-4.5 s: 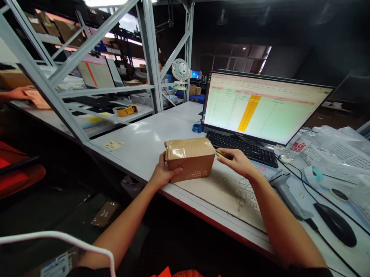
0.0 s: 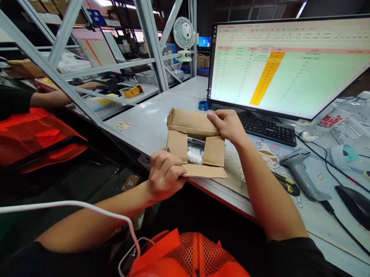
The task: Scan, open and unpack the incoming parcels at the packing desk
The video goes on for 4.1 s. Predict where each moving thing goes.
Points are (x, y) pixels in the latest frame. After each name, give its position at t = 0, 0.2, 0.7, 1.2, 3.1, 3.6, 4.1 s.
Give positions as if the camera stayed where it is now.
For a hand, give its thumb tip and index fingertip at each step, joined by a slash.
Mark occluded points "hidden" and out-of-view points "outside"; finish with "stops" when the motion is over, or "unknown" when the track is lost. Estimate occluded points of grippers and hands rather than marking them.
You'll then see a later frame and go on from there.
brown cardboard box: (197, 148) (197, 149) (196, 149) (194, 147) (180, 123) (180, 105) (188, 124)
left hand: (187, 166)/(183, 173) (193, 154)/(178, 157) (174, 148)/(166, 139) (165, 165)/(167, 156) unknown
right hand: (206, 113)/(210, 123) (211, 115)/(214, 124) (211, 116)/(213, 125) (213, 117)/(212, 125) (212, 131)/(217, 134) (221, 117)/(224, 123) (235, 100)/(231, 102)

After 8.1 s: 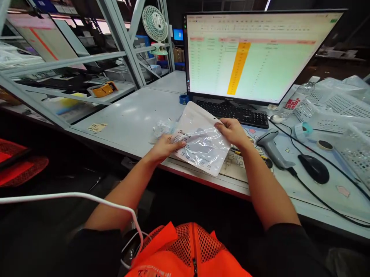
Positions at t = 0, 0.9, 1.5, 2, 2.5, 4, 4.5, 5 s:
flat glossy beauty pouch: (201, 139) (186, 139) (182, 147) (190, 141) (191, 137) (222, 206) hidden hidden
clear plastic bag: (162, 129) (162, 129) (162, 129) (162, 129) (162, 129) (162, 129) (170, 131) (174, 132)
left hand: (187, 144)/(184, 145) (173, 136)/(175, 136) (167, 144)/(163, 135) (170, 140)/(177, 140) (174, 139)/(173, 141) (206, 189)/(206, 179) unknown
right hand: (215, 125)/(220, 132) (224, 113)/(213, 121) (209, 129)/(211, 126) (210, 126)/(215, 126) (214, 124)/(218, 122) (243, 209)/(255, 205) unknown

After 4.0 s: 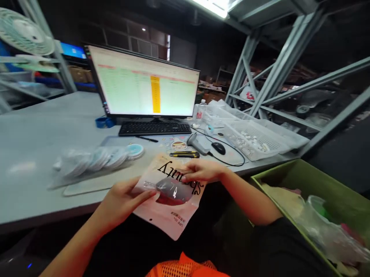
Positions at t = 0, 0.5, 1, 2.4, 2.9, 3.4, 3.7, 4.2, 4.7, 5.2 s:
flat glossy beauty pouch: (171, 194) (300, 103) hidden hidden hidden hidden hidden hidden hidden hidden
clear plastic bag: (88, 163) (95, 161) (99, 160) hidden hidden hidden hidden hidden hidden hidden
round white tin with teal label: (134, 151) (134, 151) (134, 151) (134, 151) (134, 151) (134, 151) (134, 151) (134, 151) (158, 153) (160, 154)
small bottle with white cap: (58, 165) (58, 165) (58, 165) (58, 165) (75, 159) (69, 137) (102, 139) stops
grey barcode scanner: (197, 144) (197, 144) (197, 144) (197, 144) (197, 144) (197, 144) (197, 144) (197, 144) (197, 143) (175, 138)
right hand: (183, 184)/(192, 180) (285, 117)/(289, 109) (222, 106)/(224, 110) unknown

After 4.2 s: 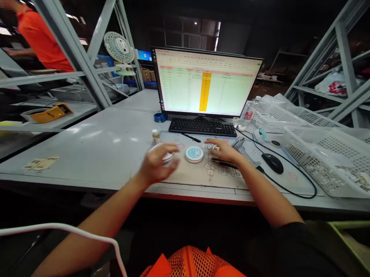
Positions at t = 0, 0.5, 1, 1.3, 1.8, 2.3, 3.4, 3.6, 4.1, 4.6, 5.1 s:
round white tin with teal label: (194, 155) (201, 155) (202, 157) (201, 156) (199, 156) (215, 144) (222, 143) (221, 143) (224, 143) (216, 146) (215, 144)
grey barcode scanner: (243, 150) (243, 151) (223, 145) (239, 146) (242, 148) stops
white wrapped puff: hidden hidden hidden hidden hidden hidden (221, 142) (220, 142) (208, 139) (214, 142) (214, 142)
left hand: (174, 154)/(175, 146) (201, 164)/(204, 158) (202, 166)/(205, 160) (200, 161)/(203, 155) (190, 143)/(196, 149) (206, 127)/(213, 138) (203, 133)/(205, 135) (214, 143)/(212, 145) (210, 141)/(208, 138) (214, 145)/(207, 135) (211, 145)/(208, 145)
right hand: (211, 151)/(205, 144) (239, 156)/(244, 149) (223, 154)/(226, 153) (235, 150)/(238, 148) unknown

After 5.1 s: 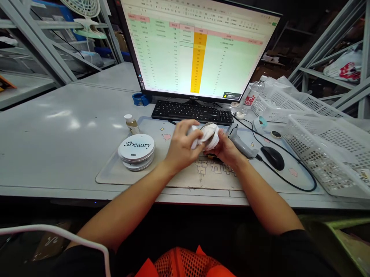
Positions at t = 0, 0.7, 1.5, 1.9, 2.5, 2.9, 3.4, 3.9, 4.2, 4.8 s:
round white tin with teal label: (207, 138) (208, 144) (209, 142) (201, 145) (163, 137) (156, 136) stops
round white tin with teal label: (137, 147) (137, 147) (137, 147) (137, 147) (136, 141) (188, 134) (201, 135) (204, 141) (196, 138) (205, 135)
white wrapped puff: (206, 135) (202, 142) hidden hidden hidden hidden hidden hidden hidden hidden
left hand: (202, 139)/(198, 139) (210, 151)/(215, 139) (212, 149)/(218, 131) (197, 165)/(199, 135) (147, 154)/(124, 122) (196, 151)/(200, 122) (214, 153)/(204, 117) (208, 155)/(215, 129) (186, 115)/(196, 121) (203, 139)/(203, 139)
right hand: (218, 127)/(203, 132) (221, 130)/(201, 137) (208, 133)/(194, 129) (199, 137)/(192, 133) (157, 137)/(159, 133) (197, 136)/(188, 125) (211, 127)/(205, 127) (208, 138)/(198, 129) (197, 152)/(201, 128) (213, 135)/(208, 124)

